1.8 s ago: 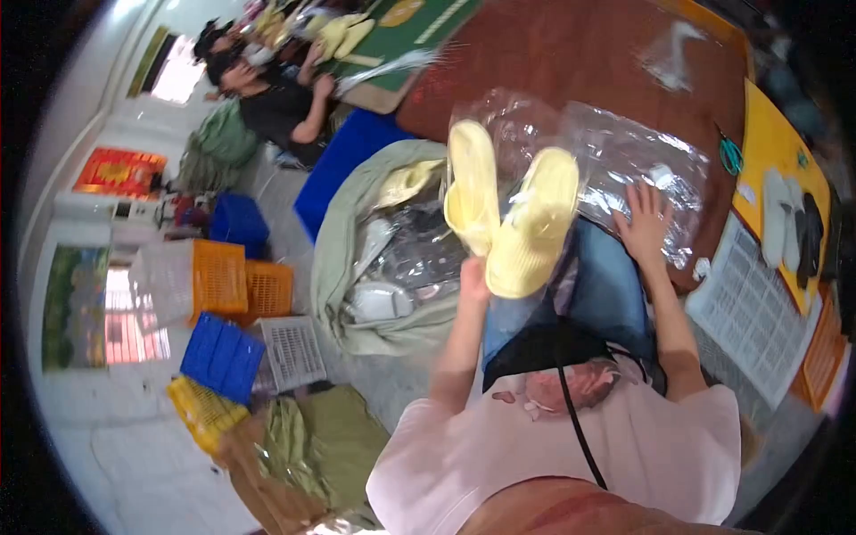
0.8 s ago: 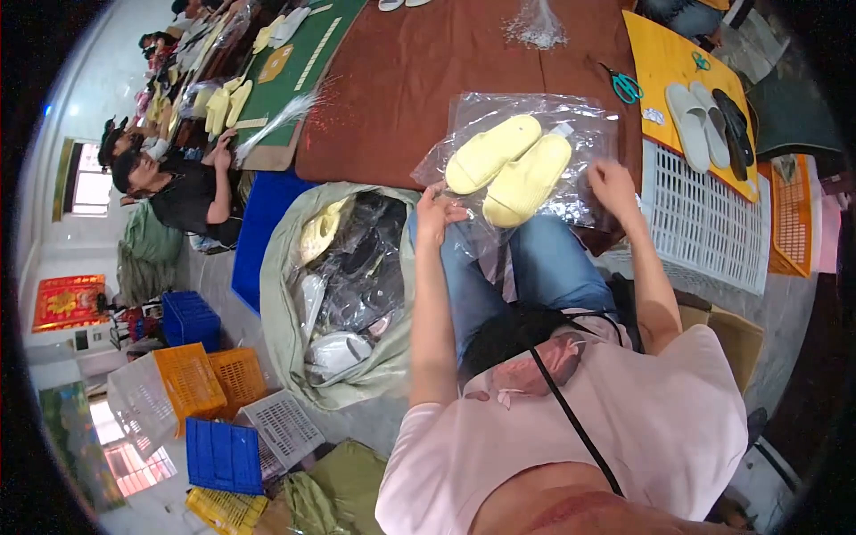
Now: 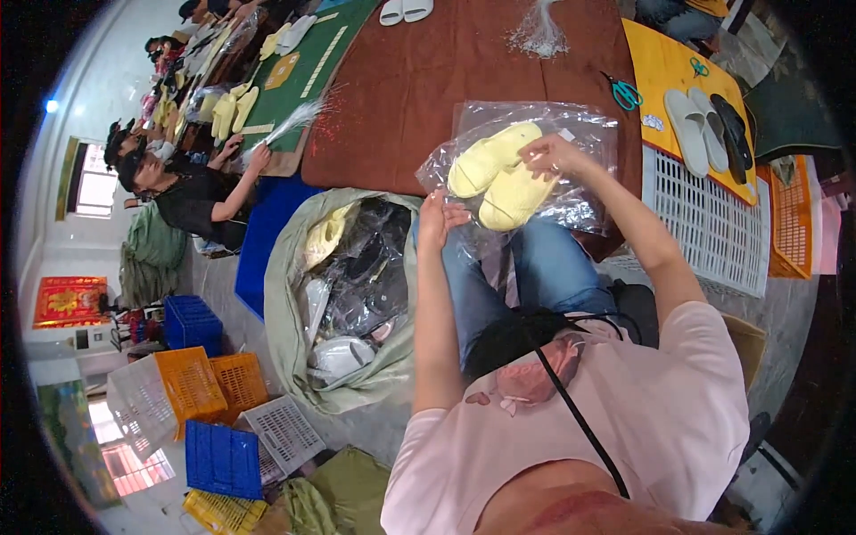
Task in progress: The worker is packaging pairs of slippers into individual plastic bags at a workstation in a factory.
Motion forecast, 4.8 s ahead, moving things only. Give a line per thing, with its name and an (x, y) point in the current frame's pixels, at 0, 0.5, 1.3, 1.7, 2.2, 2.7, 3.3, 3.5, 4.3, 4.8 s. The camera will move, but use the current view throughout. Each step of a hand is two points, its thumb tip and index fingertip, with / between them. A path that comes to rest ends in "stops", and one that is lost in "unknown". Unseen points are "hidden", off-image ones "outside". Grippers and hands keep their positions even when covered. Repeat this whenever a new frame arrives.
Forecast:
pair of yellow slippers: (507, 175) (529, 168) (680, 113) (671, 99) stops
clear plastic bag: (500, 181) (505, 176) (507, 177) (510, 176) (523, 175) (534, 163) (530, 165) (533, 164) stops
left hand: (437, 188)/(447, 191) (441, 196)/(442, 188) (442, 196)/(444, 197) (439, 194)/(446, 199) (429, 189)/(431, 190) (446, 186)/(442, 182) (441, 182)/(425, 181) (451, 187)/(432, 181) (461, 191)/(449, 178) (453, 190)/(441, 183)
right hand: (527, 167)/(520, 156) (530, 165)/(532, 157) (676, 93)/(683, 88) (562, 106)/(564, 120) (593, 161)/(593, 144) (600, 172)/(611, 160) (603, 168)/(623, 140) (555, 163)/(554, 136) (475, 105)/(489, 102) (470, 135)/(476, 111)

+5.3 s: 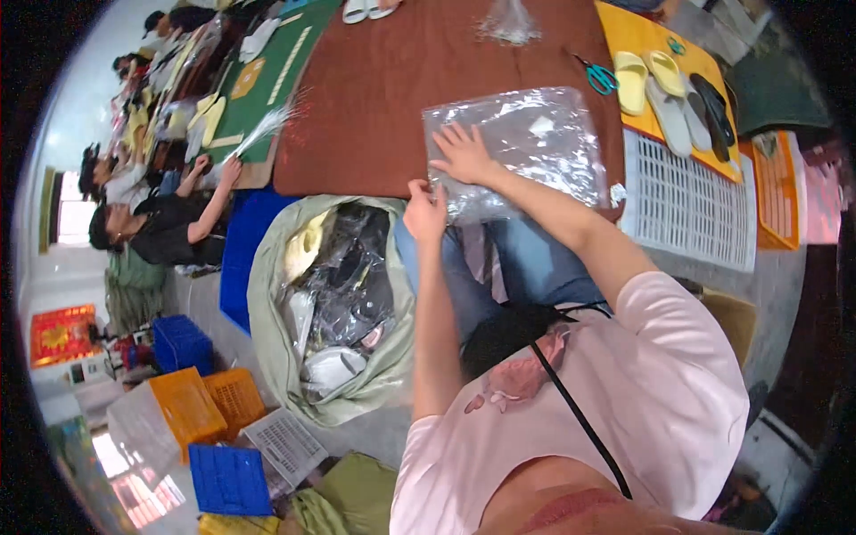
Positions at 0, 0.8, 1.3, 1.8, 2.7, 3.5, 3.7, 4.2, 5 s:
clear plastic bag: (515, 152) (512, 148) (496, 139) stops
pair of white slippers: (300, 318) (300, 318) (300, 318) (300, 318) (300, 318) (300, 318) (299, 321) (338, 304) (390, 263)
clear plastic bag: hidden hidden hidden hidden hidden (306, 315) (309, 314) (356, 288) (406, 255)
left hand: (441, 188)/(426, 187) (436, 174)/(419, 159) (466, 158)/(460, 137) (453, 162)/(433, 141) (459, 164)/(437, 145) (299, 318)/(312, 309) (304, 322)/(309, 314) (383, 316)/(386, 295) (421, 284)/(440, 277)
right hand: (434, 164)/(436, 132) (524, 153)/(530, 124) (467, 172)/(463, 146) (541, 162)/(554, 136) (480, 142)/(482, 107) (477, 157)/(479, 123) (475, 159)/(478, 125) (472, 160)/(476, 123) (456, 240)/(467, 231)

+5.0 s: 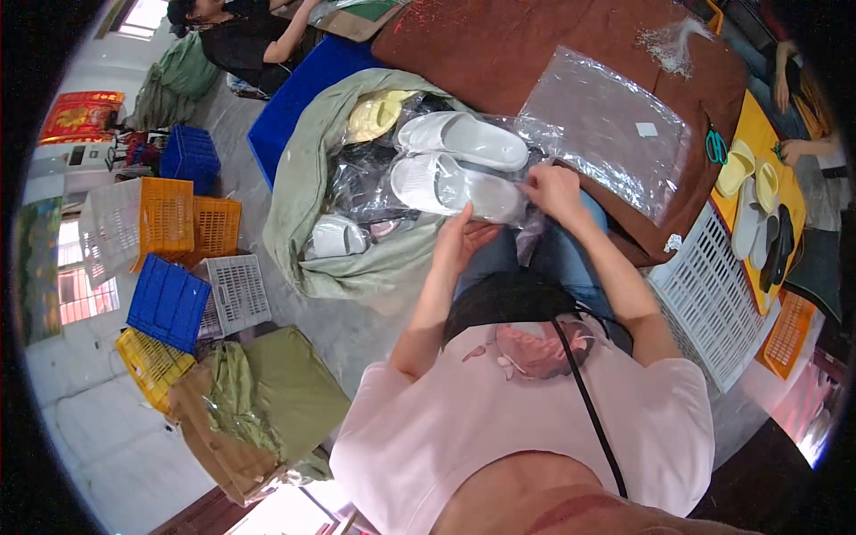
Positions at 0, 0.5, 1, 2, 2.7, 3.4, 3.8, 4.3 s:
pair of white slippers: (459, 165) (446, 160) (461, 172) (753, 200) (754, 194) (754, 194) (754, 194) (747, 191)
clear plastic bag: (468, 170) (455, 166) (453, 177) (480, 172) (455, 155) (473, 154) (564, 141) (596, 133)
left hand: (467, 203)/(484, 209) (464, 204)/(481, 215) (379, 210)/(396, 208) (390, 190)/(393, 188) (373, 183)/(380, 177) (341, 172)/(359, 147) (443, 114)/(460, 108) (498, 115)/(483, 105)
right hand: (521, 186)/(535, 184) (471, 177)/(464, 148) (449, 174)/(452, 166) (766, 195)/(772, 195) (484, 77)/(478, 55) (536, 152)/(529, 121) (677, 151)/(679, 143) (755, 182)/(757, 175)

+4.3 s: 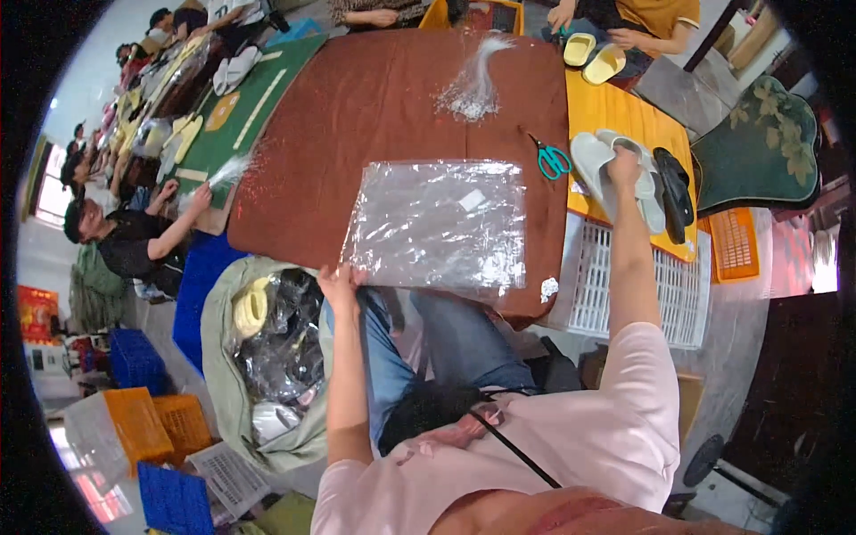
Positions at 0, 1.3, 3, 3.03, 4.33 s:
pair of white slippers: (613, 171) (397, 246) (406, 240) stops
teal-handled scissors: (550, 159) (545, 149) (542, 171) (545, 171) (527, 193)
left hand: (346, 261)/(331, 256) (429, 232)/(404, 225) (368, 257)/(366, 251) (369, 255)/(367, 249) (356, 352)/(346, 347)
right hand: (618, 154)/(617, 145) (547, 162)/(556, 152) (543, 175)/(559, 172) (546, 174)/(561, 170) (457, 213)/(454, 212)

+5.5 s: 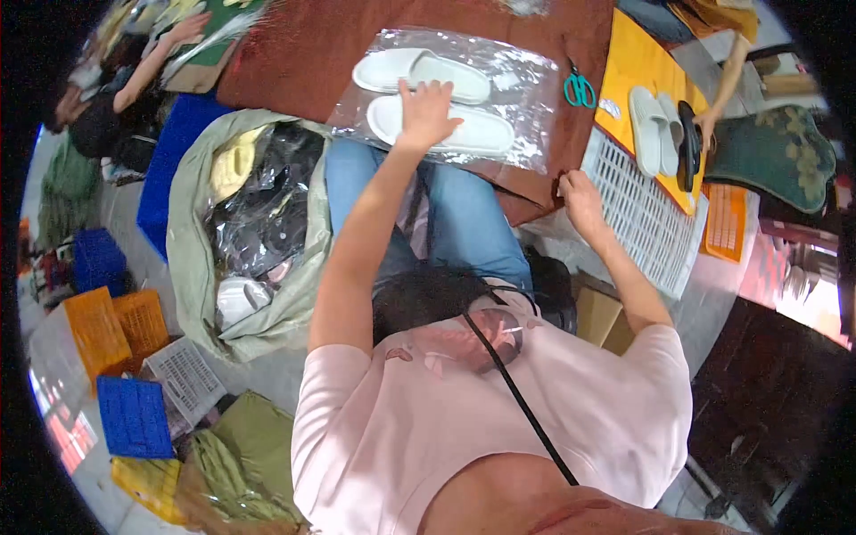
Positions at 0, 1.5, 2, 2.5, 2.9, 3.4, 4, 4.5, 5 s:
pair of white slippers: (431, 102) (471, 127) (419, 122) (335, 80) outside outside stops
pair of yellow slippers: (234, 162) (234, 162) (234, 162) (234, 162) (234, 162) (234, 162) (234, 162) (235, 162) (254, 227)
clear plastic bag: hidden hidden hidden hidden hidden hidden (233, 170) (237, 165) (258, 232)
left hand: (461, 119)/(451, 86) (415, 156)/(411, 92) (429, 117)/(417, 86) (321, 70)/(337, 79) outside (370, 116)/(334, 98) (303, 183)/(286, 178) (227, 173)/(232, 177) (253, 288)/(256, 283)
right hand: (568, 195)/(569, 188) (468, 130)/(482, 118) (438, 113)/(451, 109) (511, 58)/(511, 48) (547, 125)/(549, 117) (619, 131)/(630, 125) (637, 109)/(641, 108) (575, 82)/(571, 73) (361, 169)/(350, 158)

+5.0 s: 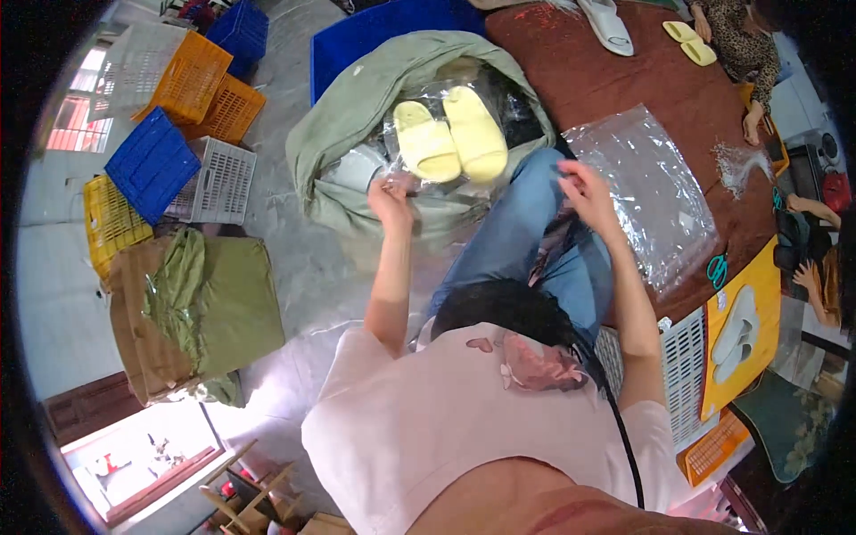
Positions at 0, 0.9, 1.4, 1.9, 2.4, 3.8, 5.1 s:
pair of yellow slippers: (451, 136) (474, 149) (631, 195) (628, 195) (626, 195) (739, 329) (739, 329)
clear plastic bag: (443, 142) (482, 146) (647, 204) (642, 201) (643, 200) (650, 209) (646, 189)
left hand: (383, 174)/(390, 173) (424, 166)/(436, 160) (595, 128)/(584, 129) (589, 159)/(576, 152) (580, 151)/(575, 150) (608, 126)/(587, 124) (646, 93)/(639, 83)
right hand: (564, 184)/(562, 169) (532, 168)/(559, 130) (675, 258)/(671, 260) (661, 220)/(663, 240) (649, 213)/(656, 200) (704, 216)/(693, 234) (708, 212)/(698, 218)

